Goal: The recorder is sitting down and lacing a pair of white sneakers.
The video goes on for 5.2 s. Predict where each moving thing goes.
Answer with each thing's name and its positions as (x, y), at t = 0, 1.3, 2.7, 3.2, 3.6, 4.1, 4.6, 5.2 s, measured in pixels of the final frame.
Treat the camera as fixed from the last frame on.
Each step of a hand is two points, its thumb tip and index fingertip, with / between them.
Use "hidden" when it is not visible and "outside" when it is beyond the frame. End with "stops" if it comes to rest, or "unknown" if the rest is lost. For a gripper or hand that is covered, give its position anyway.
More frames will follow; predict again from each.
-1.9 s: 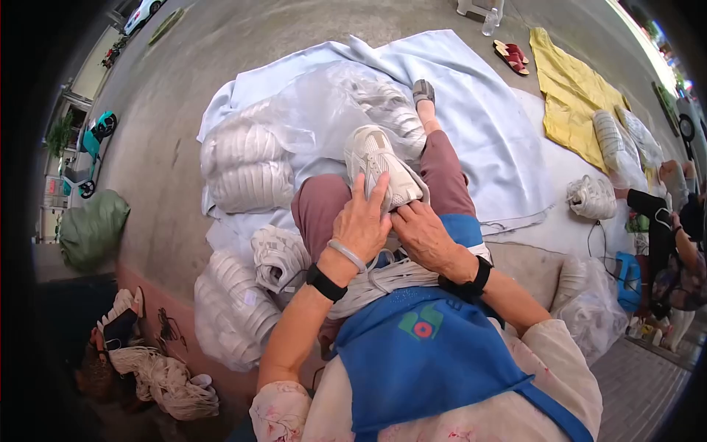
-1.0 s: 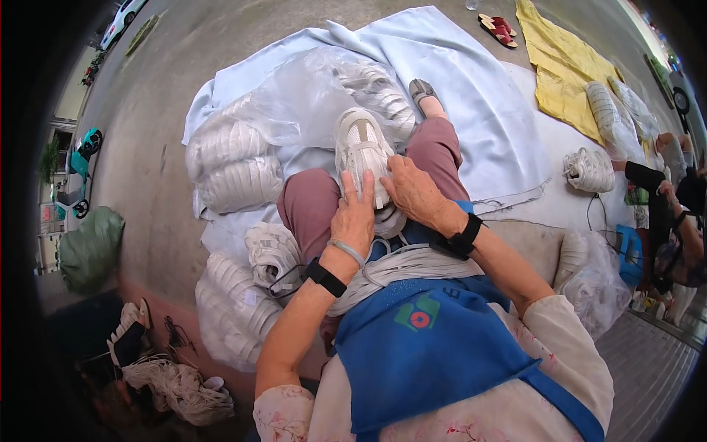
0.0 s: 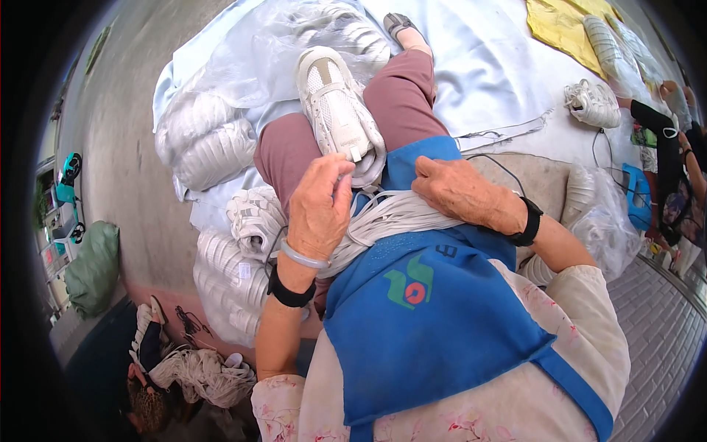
white sneaker: (340, 114) (340, 114) (340, 114) (340, 114) (340, 114) (330, 101) (331, 109) (331, 103)
white shoelace: hidden (311, 66) (332, 118) (332, 114) (334, 104) (340, 85) (340, 99) (336, 99)
left hand: (346, 179)/(348, 164) (101, 266)/(110, 277) (331, 219)/(334, 224) (303, 197)/(296, 191) (255, 193)/(254, 190) (345, 160)/(331, 113) (338, 174)/(332, 134) (339, 170)/(331, 132)
right hand: (425, 194)/(432, 192) (573, 12)/(565, 9) (392, 94)/(398, 85) (410, 126)/(413, 125) (404, 107)/(415, 97) (373, 113)/(379, 104) (359, 156)/(370, 148) (361, 155)/(367, 145)

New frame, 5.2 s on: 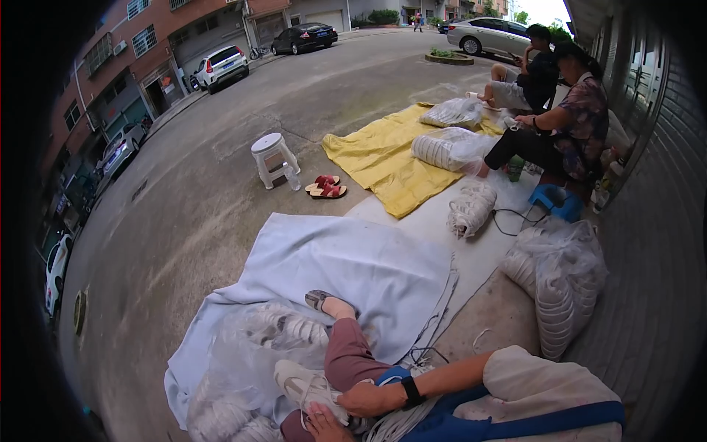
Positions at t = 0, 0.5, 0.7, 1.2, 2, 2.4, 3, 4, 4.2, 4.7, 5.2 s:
white shoelace: (312, 387) (310, 389) (320, 395) (344, 387) (313, 390) (328, 402) (333, 411) stops
left hand: (344, 425)/(323, 407) (342, 426)/(315, 411) outside/(264, 439) outside (309, 412)/(303, 408) outside (312, 398)/(313, 405) (313, 398)/(313, 405) (313, 397)/(313, 404) (311, 398)/(312, 404) (313, 400)/(310, 399)
right hand: (350, 410)/(350, 402) (355, 404)/(356, 394) (361, 368)/(363, 366) (423, 229)/(411, 224) (325, 387)/(322, 384) (337, 367)/(335, 366) (318, 386)/(321, 383) (317, 386)/(322, 384) (316, 384)/(322, 382) (316, 389)/(321, 387) (316, 391)/(312, 388)

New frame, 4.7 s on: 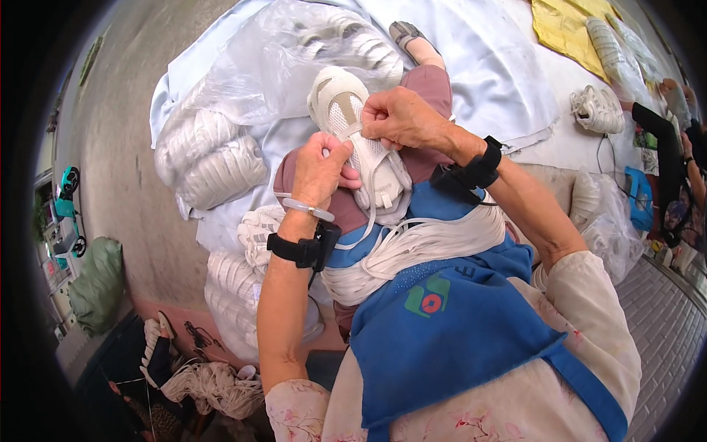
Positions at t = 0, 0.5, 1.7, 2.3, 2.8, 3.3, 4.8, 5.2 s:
white shoelace: (369, 188) (367, 180) (369, 156) (374, 153) (322, 163) hidden (370, 171) (360, 132)
left hand: (350, 140)/(343, 149) (349, 144)/(344, 140) (322, 158)/(322, 152) (346, 162)/(353, 160) (74, 346)/(65, 327) unknown
right hand: (366, 131)/(375, 133) (366, 134)/(363, 126) (343, 156)/(342, 158) (348, 149)/(348, 145) (406, 104)/(397, 114) (408, 109)/(400, 118) (685, 127)/(681, 116) (424, 112)/(411, 100)

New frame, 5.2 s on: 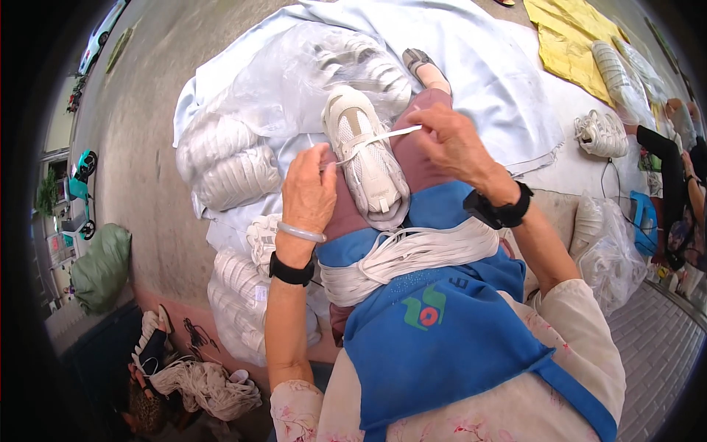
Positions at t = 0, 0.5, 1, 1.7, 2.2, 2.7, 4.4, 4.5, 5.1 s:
left hand: (321, 160)/(317, 146) (334, 145)/(336, 143) (326, 161)/(329, 156) (338, 148)/(339, 148) (337, 150)/(335, 150) (343, 152)/(340, 157) (369, 146)/(348, 146) (369, 145)/(348, 146) (370, 147)/(346, 155)
right hand: (423, 127)/(412, 115) (389, 126)/(386, 121) (401, 135)/(397, 133) (387, 133)/(387, 135) (384, 132)/(386, 132) (383, 133)/(392, 135) (378, 129)/(381, 128) (378, 129)/(381, 128) (382, 152)/(383, 140)

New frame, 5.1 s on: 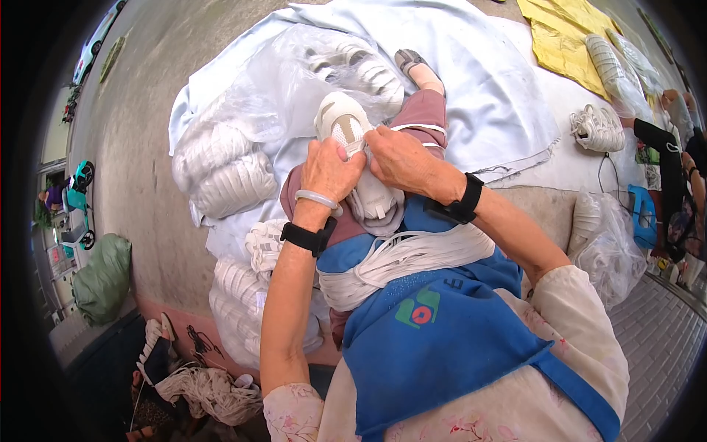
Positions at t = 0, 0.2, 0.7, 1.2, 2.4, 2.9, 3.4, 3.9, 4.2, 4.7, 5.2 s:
white sneaker: (359, 162) (360, 162) (358, 163) (359, 163) (357, 164) (351, 156) (349, 164) (350, 153) stops
white shoelace: (360, 147) (359, 146) (362, 138) (363, 146) (356, 152) (360, 153) (357, 152) (374, 141) (376, 131) (379, 135) (374, 137)
left hand: (361, 155)/(337, 164) (360, 151)/(341, 157) (359, 148)/(346, 149) (362, 160)/(352, 162) (346, 169)/(343, 165) (353, 181)/(340, 160) (343, 176)/(328, 153) (335, 182)/(327, 162) (327, 164)/(328, 154) (328, 172)/(326, 165) (333, 167)/(333, 159)
right hand: (373, 159)/(374, 147) (373, 163)/(374, 146) (377, 154)/(376, 142) (379, 156)/(379, 149) (380, 160)/(378, 146) (368, 249)/(370, 247) (352, 167)/(364, 156) (343, 170)/(350, 158) (340, 159)/(344, 148) (343, 173)/(344, 165) (347, 171)/(348, 165)

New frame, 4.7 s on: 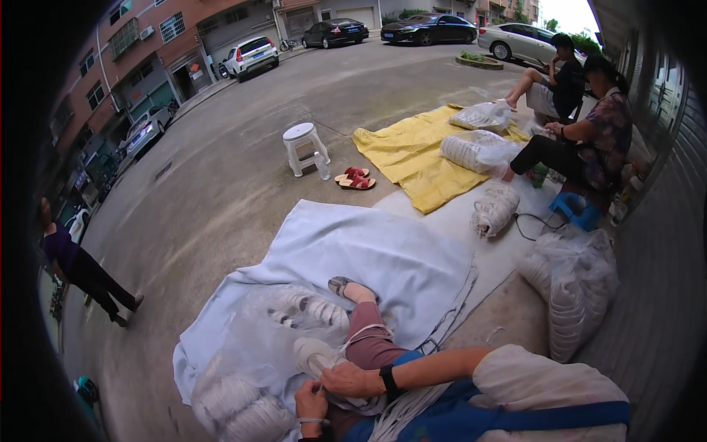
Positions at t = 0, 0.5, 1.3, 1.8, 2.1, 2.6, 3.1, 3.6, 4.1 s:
white shoelace: (342, 351) (340, 355) (338, 351) (349, 340) (349, 342) (341, 366) (347, 378) (387, 389) (377, 394)
left hand: (323, 389)/(320, 385) (325, 385)/(322, 380) (322, 380)/(317, 378) (371, 397)/(337, 370) (362, 390)/(334, 370) (332, 383)/(353, 389) (383, 381)/(407, 389) (356, 394)/(369, 399) (323, 372)/(321, 372)
right hand: (332, 385)/(331, 380) (335, 383)/(333, 379) (323, 381)/(325, 378) (325, 381)/(321, 372) (309, 380)/(310, 374) (376, 330)/(380, 340) (398, 320)/(402, 338) (368, 374)/(379, 387) (357, 395)/(373, 404)

